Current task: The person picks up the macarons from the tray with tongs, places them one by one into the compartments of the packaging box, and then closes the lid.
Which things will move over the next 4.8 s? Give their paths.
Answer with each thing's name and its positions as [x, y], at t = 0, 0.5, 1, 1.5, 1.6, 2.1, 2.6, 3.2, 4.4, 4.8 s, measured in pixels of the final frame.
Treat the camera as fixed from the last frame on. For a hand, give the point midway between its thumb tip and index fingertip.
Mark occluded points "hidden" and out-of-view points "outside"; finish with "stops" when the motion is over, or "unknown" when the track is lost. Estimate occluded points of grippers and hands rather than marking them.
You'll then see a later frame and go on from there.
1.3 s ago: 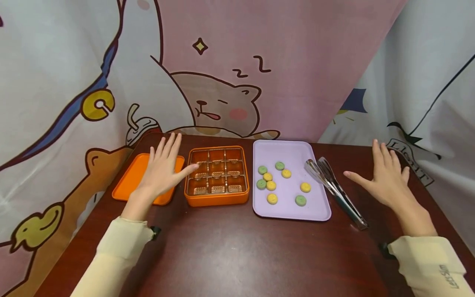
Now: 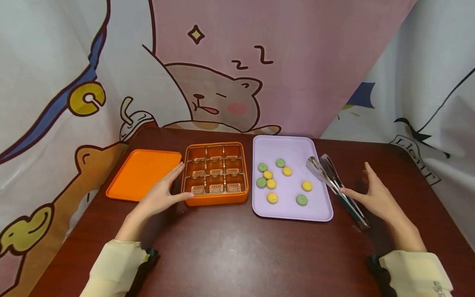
metal tongs: [338, 190] [338, 190] [338, 190] [339, 190] [339, 190] [341, 188] [342, 186] [333, 186] [352, 209] [350, 210]
right hand: [360, 175] [353, 186] [350, 191] [349, 194] [349, 195] [351, 195] [354, 192] [349, 200] [367, 217] [366, 220]

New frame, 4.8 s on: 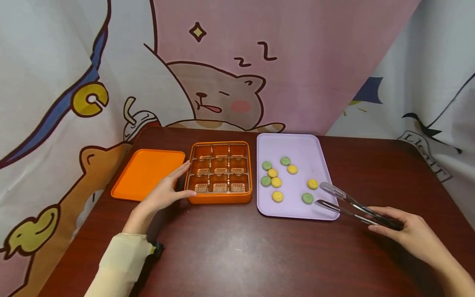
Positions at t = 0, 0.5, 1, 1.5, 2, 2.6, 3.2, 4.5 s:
metal tongs: [358, 210] [352, 208] [345, 208] [345, 210] [345, 206] [342, 201] [329, 192] [285, 180]
green macaron: [307, 198] [307, 198] [307, 198] [310, 197] [310, 195] [308, 188] hidden hidden
right hand: [374, 219] [367, 216] [363, 216] [362, 216] [362, 213] [358, 209] [344, 199] [305, 187]

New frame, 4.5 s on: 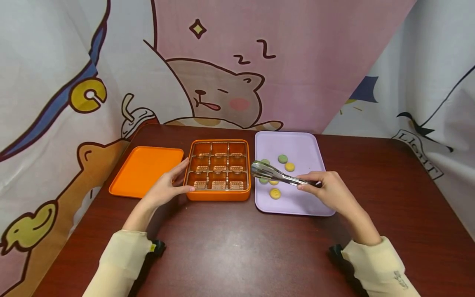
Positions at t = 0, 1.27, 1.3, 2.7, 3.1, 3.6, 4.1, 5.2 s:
metal tongs: [284, 177] [269, 180] [269, 180] [290, 180] [294, 182] [298, 186] [299, 188] [300, 193]
right hand: [303, 184] [288, 186] [288, 186] [307, 188] [312, 190] [316, 194] [318, 197] [319, 200]

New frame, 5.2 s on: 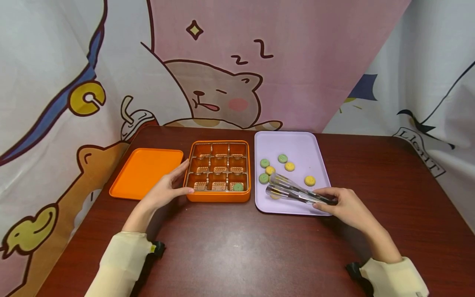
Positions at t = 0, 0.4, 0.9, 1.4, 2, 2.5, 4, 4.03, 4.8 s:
metal tongs: [301, 193] [299, 196] [299, 197] [300, 198] [299, 197] [298, 193] [280, 173] [280, 173] [268, 170]
yellow macaron: [275, 195] [275, 195] [275, 195] [275, 191] [275, 190] [273, 186] [256, 165] [256, 165] [245, 161]
right hand: [319, 200] [318, 203] [318, 205] [318, 206] [318, 205] [316, 202] [299, 181] [299, 181] [286, 177]

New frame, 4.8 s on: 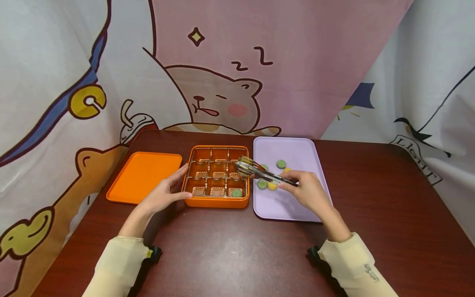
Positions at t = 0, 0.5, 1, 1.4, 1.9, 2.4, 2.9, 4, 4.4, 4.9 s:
metal tongs: [267, 175] [265, 175] [264, 175] [264, 173] [265, 173] [272, 171] [279, 172] [293, 181] [296, 184] [298, 187]
yellow macaron: [244, 166] [242, 166] [241, 166] [240, 167] [237, 176] stops
right hand: [284, 182] [282, 181] [281, 180] [280, 180] [282, 179] [289, 178] [296, 180] [311, 190] [315, 193] [316, 196]

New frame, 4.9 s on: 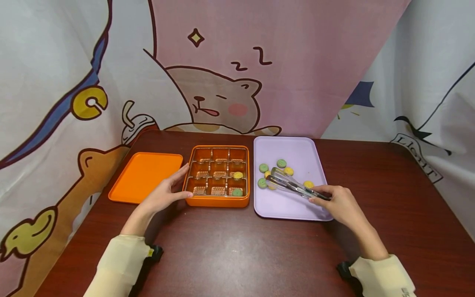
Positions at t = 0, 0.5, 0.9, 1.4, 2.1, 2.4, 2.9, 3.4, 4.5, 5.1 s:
metal tongs: [298, 186] [299, 188] [298, 191] [298, 192] [299, 192] [300, 192] [299, 189] [296, 185] [285, 174] [278, 169]
yellow macaron: [272, 185] [272, 185] [272, 185] [272, 185] [274, 183] [275, 183] [275, 180] [272, 174] [261, 163] [255, 159]
right hand: [316, 195] [317, 198] [317, 201] [317, 201] [318, 201] [318, 201] [318, 198] [314, 194] [301, 181] [296, 176]

